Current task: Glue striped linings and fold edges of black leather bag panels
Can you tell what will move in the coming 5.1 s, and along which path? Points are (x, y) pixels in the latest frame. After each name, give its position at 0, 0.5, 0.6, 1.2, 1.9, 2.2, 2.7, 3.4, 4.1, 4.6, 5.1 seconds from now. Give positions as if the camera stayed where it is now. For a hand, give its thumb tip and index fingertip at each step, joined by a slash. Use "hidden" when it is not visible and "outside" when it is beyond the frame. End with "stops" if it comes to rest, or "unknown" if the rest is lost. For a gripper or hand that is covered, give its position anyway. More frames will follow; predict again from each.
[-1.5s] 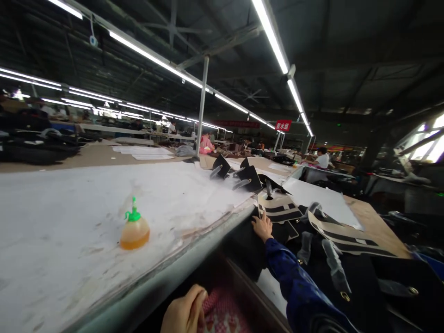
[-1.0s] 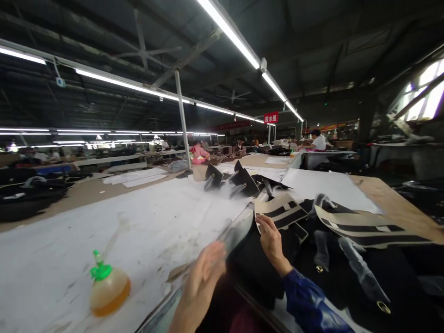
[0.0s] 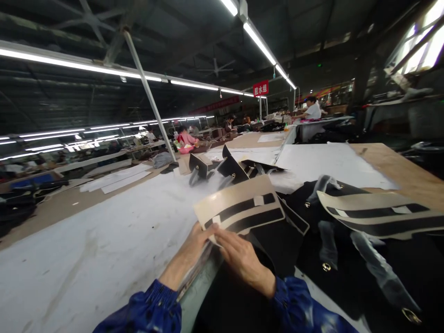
black bag panel with beige striped backing: (239, 207) (207, 193) (202, 194) (207, 206) (205, 206) (207, 206) (227, 221) (248, 216) (247, 219) (240, 218) (240, 219)
plain black lining sheet: (239, 301) (239, 301) (239, 301) (239, 301) (239, 301) (239, 301) (258, 268) (253, 254) (254, 256) (256, 257) (250, 260)
left hand: (219, 224)/(219, 218) (187, 206)/(185, 207) (183, 206)/(180, 207) (189, 210)/(189, 211) (183, 205)/(186, 204) (176, 204)/(180, 200) (204, 211)/(208, 206) (234, 224)/(241, 222) (241, 232)/(244, 210) (239, 233)/(245, 210) (236, 227)/(241, 222)
right hand: (223, 247)/(214, 236) (257, 227)/(256, 230) (256, 237)/(254, 227) (272, 226)/(271, 218) (247, 262)/(239, 252) (248, 259)/(240, 252) (264, 231)/(263, 235) (255, 225)/(245, 222) (260, 226)/(243, 224) (259, 226)/(242, 221) (253, 230)/(235, 225)

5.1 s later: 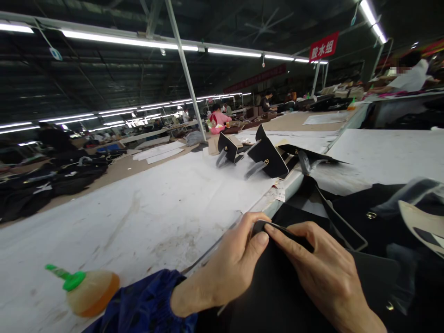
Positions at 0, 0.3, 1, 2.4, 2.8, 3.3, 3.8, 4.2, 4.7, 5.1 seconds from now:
black bag panel with beige striped backing: (274, 223) (275, 225) (288, 230) (280, 223) (285, 231) (274, 228) (279, 212) (282, 200) (292, 208) (298, 210)
plain black lining sheet: (281, 282) (277, 276) (295, 282) (280, 273) (293, 280) (281, 276) (284, 294) (271, 254) (278, 271) (278, 271)
left hand: (266, 230)/(273, 224) (253, 224)/(264, 221) (253, 238)/(276, 225) (250, 224)/(258, 227) (261, 242)/(279, 239) (255, 227)/(262, 232) (255, 238)/(259, 243) (229, 212)/(230, 225) (238, 229)/(239, 242) (240, 230)/(249, 237)
right hand: (288, 238)/(264, 226) (290, 234)/(286, 218) (316, 233)/(318, 237) (295, 225)/(297, 234) (293, 226)/(296, 233) (299, 226)/(287, 227) (287, 241)/(273, 239) (329, 228)/(333, 224) (331, 212)/(332, 220) (343, 218)/(356, 223)

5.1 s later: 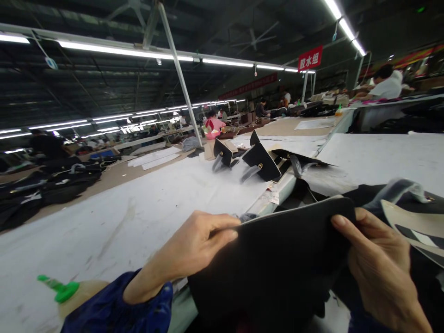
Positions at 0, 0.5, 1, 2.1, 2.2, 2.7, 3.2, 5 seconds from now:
black bag panel with beige striped backing: (288, 211) (288, 216) (285, 213) (279, 218) (276, 219) (277, 223) (279, 227) (296, 259)
plain black lining sheet: (271, 268) (278, 267) (279, 265) (276, 271) (276, 275) (275, 274) (284, 277) (257, 285)
left hand: (234, 231)/(243, 237) (244, 230)/(242, 244) (246, 232)/(245, 247) (261, 236)/(260, 235) (262, 236)/(260, 237) (254, 236)/(253, 254) (262, 244)/(262, 259) (228, 209)/(225, 236)
right hand: (327, 216)/(340, 221) (318, 223)/(330, 226) (301, 220)/(313, 232) (296, 224)/(309, 236) (291, 228)/(305, 243) (290, 230)/(296, 240) (294, 228)/(301, 239) (313, 230)/(284, 227)

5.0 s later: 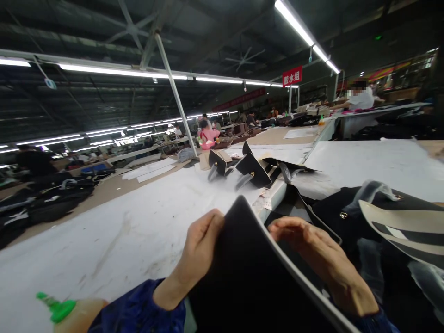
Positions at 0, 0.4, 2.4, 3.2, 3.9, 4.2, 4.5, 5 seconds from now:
black bag panel with beige striped backing: (277, 252) (159, 294) hidden hidden hidden hidden hidden hidden
black bag panel with beige striped backing: (253, 171) (253, 171) (253, 171) (216, 199) (215, 199) (214, 199) (216, 198) (254, 211)
plain black lining sheet: hidden (255, 282) (255, 282) (255, 282) (255, 282) (255, 282) (257, 277) (277, 257)
left hand: (221, 213)/(219, 238) (192, 199)/(212, 240) (225, 214)/(226, 224) (211, 206)/(200, 198) (199, 204)/(200, 197) (198, 202)/(199, 202) (198, 201)/(199, 200) (218, 204)/(221, 204)
right hand: (291, 228)/(269, 227) (232, 267)/(234, 278) (411, 207)/(388, 192) (223, 242)/(218, 233) (260, 272)/(246, 255) (255, 274)/(243, 261) (253, 242)/(256, 242) (302, 216)/(295, 210)

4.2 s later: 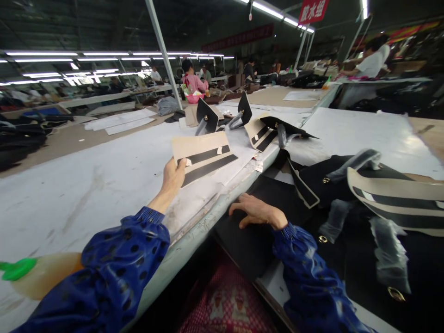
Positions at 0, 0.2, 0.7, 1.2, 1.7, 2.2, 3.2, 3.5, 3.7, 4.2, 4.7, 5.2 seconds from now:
black bag panel with beige striped backing: (204, 156) (207, 155) (258, 167) (268, 173) (271, 173) (273, 174) (259, 176) (264, 177) (267, 178) (276, 181) (272, 188) (276, 182)
plain black lining sheet: (248, 238) (249, 233) (301, 224) (281, 223) (281, 215) (287, 220) (286, 233) (266, 234) (263, 233) (295, 221) (307, 225) (313, 208)
left hand: (185, 159)/(186, 159) (185, 156)/(187, 156) (212, 158)/(215, 160) (248, 185)/(257, 178) (259, 192)/(270, 164) (261, 195)/(265, 164) (248, 190)/(261, 175) (246, 190)/(249, 188) (238, 185)/(244, 186) (238, 191)/(251, 184) (243, 203)/(267, 184) (235, 200)/(259, 179)
right hand: (241, 226)/(230, 216) (244, 201)/(247, 201) (315, 177)/(310, 169) (271, 192)/(267, 182) (278, 188)/(264, 181) (281, 190)/(267, 180) (274, 187)/(256, 180) (260, 190)/(243, 182) (257, 192)/(244, 179) (279, 188)/(280, 192) (278, 186)/(280, 192) (288, 178)/(289, 178)

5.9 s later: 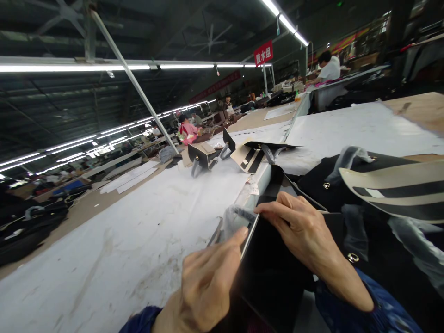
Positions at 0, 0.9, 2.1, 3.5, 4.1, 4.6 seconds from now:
black bag panel with beige striped backing: (250, 231) (237, 219) (251, 210) (250, 215) (243, 221) (249, 221)
plain black lining sheet: (267, 259) (235, 258) (254, 243) (254, 267) (250, 271) (257, 268)
left hand: (233, 261)/(247, 249) (206, 234)/(212, 243) (212, 237)/(220, 244) (223, 254)/(229, 267) (228, 242)/(219, 265) (230, 248)/(235, 265)
right hand: (264, 207)/(255, 210) (258, 221)/(254, 212) (283, 204)/(297, 210) (268, 206)/(282, 214) (256, 223)/(270, 233) (262, 215)/(272, 228)

